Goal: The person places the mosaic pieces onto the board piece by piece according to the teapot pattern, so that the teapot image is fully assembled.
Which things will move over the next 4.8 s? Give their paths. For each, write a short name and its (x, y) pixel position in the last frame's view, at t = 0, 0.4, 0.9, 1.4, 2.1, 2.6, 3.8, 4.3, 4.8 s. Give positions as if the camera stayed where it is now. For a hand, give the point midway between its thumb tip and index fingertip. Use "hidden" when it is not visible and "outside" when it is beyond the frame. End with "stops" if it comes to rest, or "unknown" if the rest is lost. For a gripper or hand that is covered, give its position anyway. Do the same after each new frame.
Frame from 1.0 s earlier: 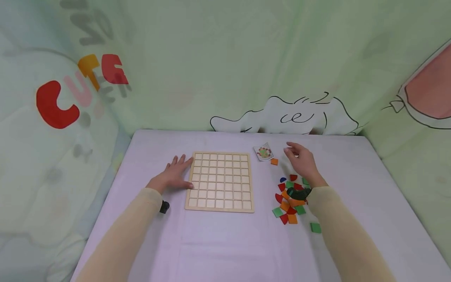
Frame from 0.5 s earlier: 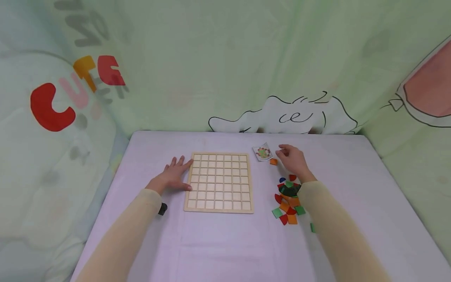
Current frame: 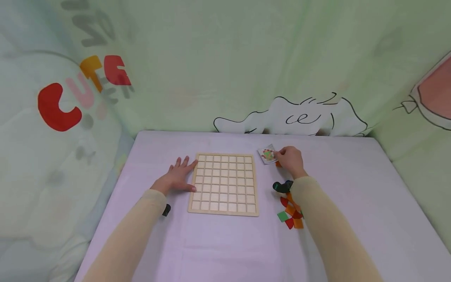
teapot pattern card: (268, 154) (270, 164) (267, 175) (266, 175) (263, 171) stops
blue semicircle tile: (288, 182) (288, 182) (288, 182) (288, 182) (288, 182) (287, 182) (272, 159) (246, 155) (229, 157)
right hand: (287, 155) (289, 166) (286, 176) (285, 177) (303, 175) (298, 181) (284, 160) (258, 156) (241, 158)

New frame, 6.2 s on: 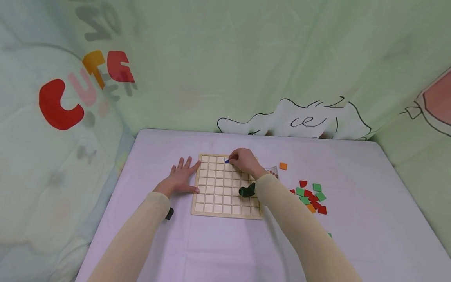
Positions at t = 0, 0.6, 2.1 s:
right hand: (240, 161) (240, 161) (253, 155)

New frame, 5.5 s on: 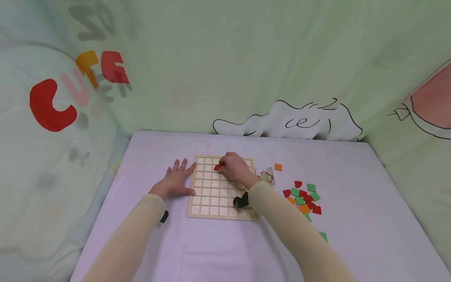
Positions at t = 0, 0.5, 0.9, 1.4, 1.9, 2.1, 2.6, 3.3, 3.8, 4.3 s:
orange square tile: (278, 167) (278, 167) (278, 167) (278, 167) (278, 167) (278, 167) (278, 167) (272, 161) (240, 167) (227, 169)
right hand: (229, 168) (228, 169) (228, 167) (235, 162) (293, 158) (296, 164) (291, 168) (284, 162) (253, 167) (240, 169)

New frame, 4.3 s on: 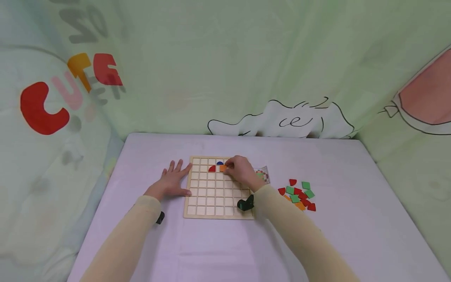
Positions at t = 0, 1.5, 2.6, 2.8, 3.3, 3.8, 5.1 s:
red quarter-circle tile: (292, 182) (292, 182) (292, 182) (292, 182) (292, 182) (293, 182) (255, 166)
right hand: (235, 168) (234, 168) (278, 159) (290, 163) (303, 179) (302, 182) (264, 167)

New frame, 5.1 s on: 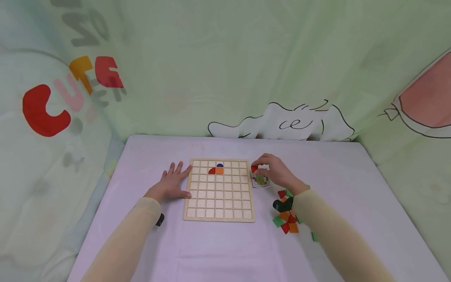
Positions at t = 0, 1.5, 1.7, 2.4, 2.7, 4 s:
red quarter-circle tile: (254, 168) (229, 172) stops
right hand: (264, 169) (239, 172) (240, 171) (239, 171) (239, 171) (265, 164)

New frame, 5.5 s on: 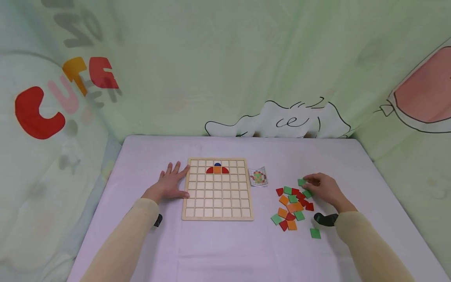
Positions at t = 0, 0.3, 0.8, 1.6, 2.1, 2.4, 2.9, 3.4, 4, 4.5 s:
green square tile: (302, 183) (302, 181) (280, 171) (226, 173) (212, 176) stops
right hand: (313, 183) (313, 181) (292, 171) (237, 173) (224, 177) (222, 177) (221, 178) (218, 177) (219, 176) (261, 164)

